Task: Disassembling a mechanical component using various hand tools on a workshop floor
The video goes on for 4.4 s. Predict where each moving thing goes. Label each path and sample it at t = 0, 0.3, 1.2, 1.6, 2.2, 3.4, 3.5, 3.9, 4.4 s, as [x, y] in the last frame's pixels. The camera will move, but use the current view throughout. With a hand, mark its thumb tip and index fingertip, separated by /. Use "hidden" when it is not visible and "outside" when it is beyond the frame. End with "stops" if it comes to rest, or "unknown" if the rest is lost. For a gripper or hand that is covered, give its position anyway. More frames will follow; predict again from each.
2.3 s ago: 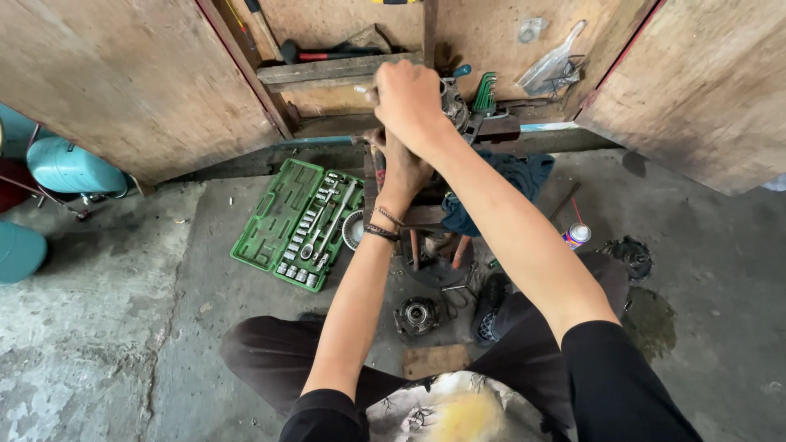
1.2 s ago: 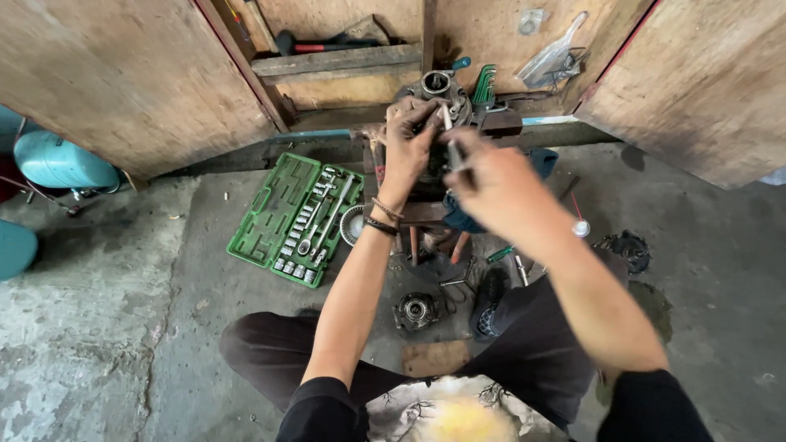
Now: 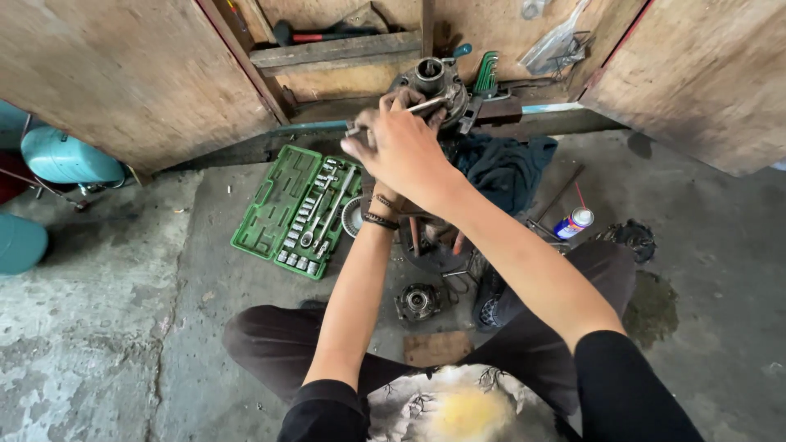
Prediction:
long silver L-shaped hex key: [407, 112] [388, 99] [404, 104] [480, 108] [485, 105] [424, 113] [349, 118] [415, 97] [435, 133]
left hand: [439, 118]/[422, 98] [442, 120]/[419, 99] [441, 112]/[440, 100] [445, 111]/[445, 99] [447, 116]/[444, 107] [438, 136]/[422, 110] [432, 145]/[421, 119] [424, 137]/[419, 112] [437, 141]/[432, 106]
right hand: [349, 145]/[356, 136] [343, 112]/[349, 109] [335, 127]/[345, 130] [503, 115]/[494, 107] [515, 110]/[501, 99] [368, 150]/[375, 145] [357, 127]/[370, 124] [365, 97]/[367, 105] [431, 165]/[422, 141]

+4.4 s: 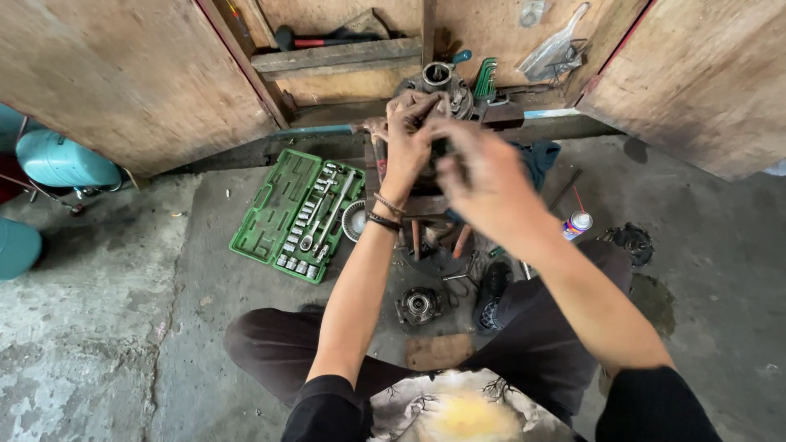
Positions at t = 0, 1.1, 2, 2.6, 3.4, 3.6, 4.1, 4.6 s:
long silver L-shaped hex key: [443, 124] [493, 110] [361, 91] [430, 90] [490, 118] [494, 106] [494, 96] [491, 93]
left hand: [442, 135]/[437, 101] [453, 118]/[451, 105] [426, 126]/[425, 100] [443, 112]/[442, 93] [450, 114]/[451, 99] [451, 115]/[450, 99] [450, 115]/[449, 106] [453, 119]/[450, 110]
right hand: [439, 156]/[430, 132] [531, 122]/[530, 128] [379, 96]/[385, 101] [382, 76]/[381, 96] [518, 140]/[507, 128] [532, 114]/[515, 106] [542, 107]/[518, 92] [554, 99]/[532, 88]

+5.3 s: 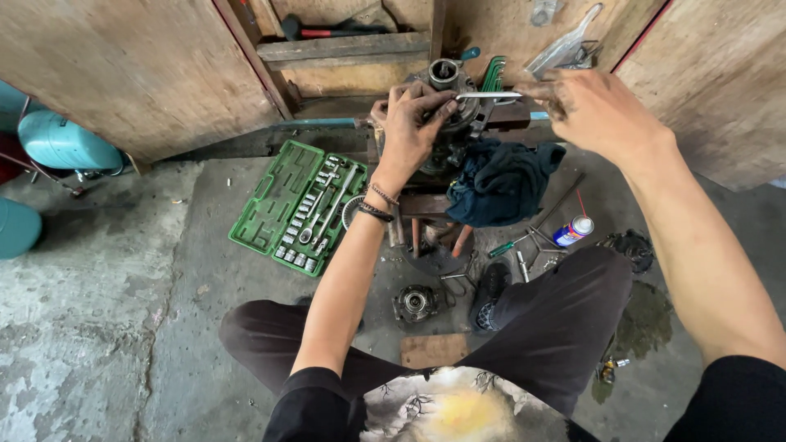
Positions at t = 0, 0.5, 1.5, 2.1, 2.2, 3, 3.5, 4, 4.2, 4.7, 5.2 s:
long silver L-shaped hex key: [499, 95] [499, 93] [473, 128] [406, 94] [408, 88] [478, 125] [504, 100] [501, 90] [496, 84] [503, 101] [443, 141]
left hand: [456, 108]/[456, 99] [459, 112]/[458, 103] [457, 112]/[461, 105] [430, 119]/[430, 91] [423, 120]/[431, 91] [452, 104]/[454, 88] [458, 112]/[459, 97] [459, 113]/[456, 105] [460, 113]/[457, 106] [458, 118]/[456, 107] [452, 118]/[456, 106]
right hand: [567, 110]/[528, 92] [571, 103]/[550, 89] [489, 192]/[486, 184] [364, 99]/[377, 100] [368, 91]/[378, 93] [501, 159]/[492, 135] [556, 118]/[532, 106] [561, 94]/[530, 78] [555, 83]/[541, 66] [553, 113]/[535, 99] [419, 188]/[416, 155]

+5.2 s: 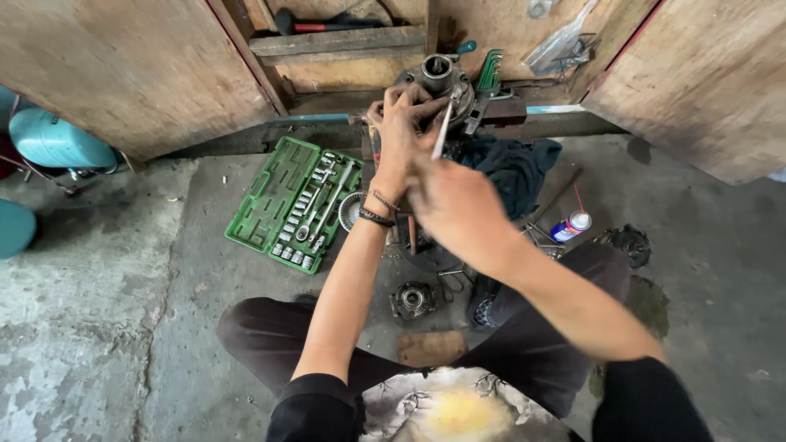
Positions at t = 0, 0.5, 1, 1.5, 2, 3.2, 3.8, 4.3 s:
long silver L-shaped hex key: [440, 141] [421, 118] [495, 114] [504, 96] [495, 85] [496, 89] [493, 115] [496, 126]
left hand: [448, 117]/[453, 105] [395, 114]/[422, 93] [458, 107]/[458, 92] [459, 113]/[457, 103] [460, 114]/[457, 104] [456, 104]/[455, 98] [456, 111]/[456, 103] [460, 148]/[465, 64]
right hand: [416, 188]/[412, 156] [358, 152]/[382, 150] [520, 143]/[510, 121] [552, 109]/[521, 86] [547, 82]/[513, 72] [549, 90]/[527, 83] [546, 140]/[552, 150] [525, 148]/[520, 141]

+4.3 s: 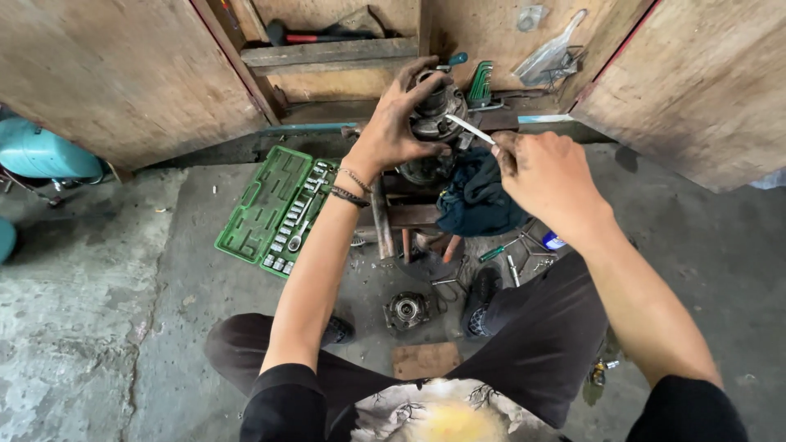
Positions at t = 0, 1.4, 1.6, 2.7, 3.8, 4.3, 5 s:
long silver L-shaped hex key: [479, 134] [443, 142] [436, 140] [487, 144] [494, 165] [497, 174] [497, 174]
metal compressor with round bolted cover: [434, 114] [429, 116] [429, 114] [432, 119] [431, 116] [424, 115] [424, 84]
left hand: [444, 155]/[448, 73] [433, 135]/[422, 70] [423, 118]/[422, 71] [443, 153]/[419, 73] [402, 106]/[396, 86] [396, 90]/[401, 81] [381, 69]/[390, 58]
right hand: [508, 155]/[503, 148] [408, 157]/[429, 155] [398, 150]/[420, 151] [489, 153]/[494, 151] [498, 172]/[498, 168] [427, 136]/[482, 112] [464, 100]/[486, 80]

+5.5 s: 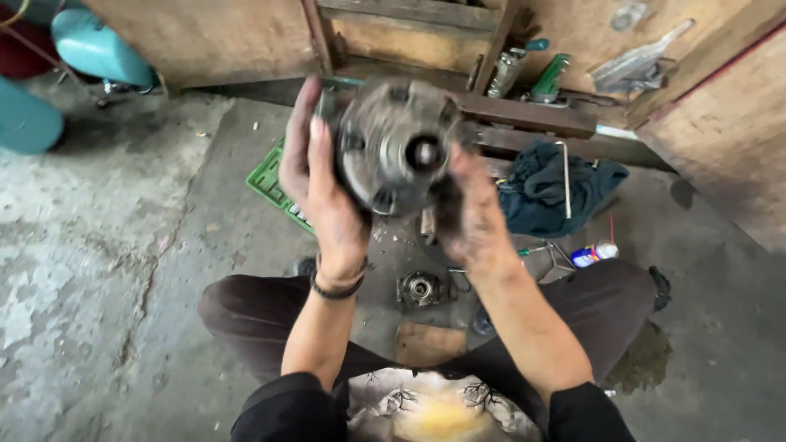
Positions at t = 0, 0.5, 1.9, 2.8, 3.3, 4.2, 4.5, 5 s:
metal compressor with round bolted cover: [393, 150] [143, 180] [318, 166] [340, 227] stops
metal compressor with mounting lugs: [420, 290] [420, 290] hidden [390, 255] [392, 282] [411, 307] [413, 301] [433, 291]
left hand: [323, 127]/[314, 83] [276, 215]/[276, 204] [328, 228]/[336, 236] [365, 228]/[357, 222] [386, 267]/[387, 259] [401, 289]/[373, 284] [395, 284]/[395, 274] [407, 271]/[403, 283]
right hand: [449, 157]/[429, 138] [329, 209]/[340, 218] [368, 247]/[368, 250] [399, 228]/[412, 224] [396, 272]/[408, 275] [422, 293]/[434, 303] [418, 282]/[437, 293] [454, 277]/[459, 288]

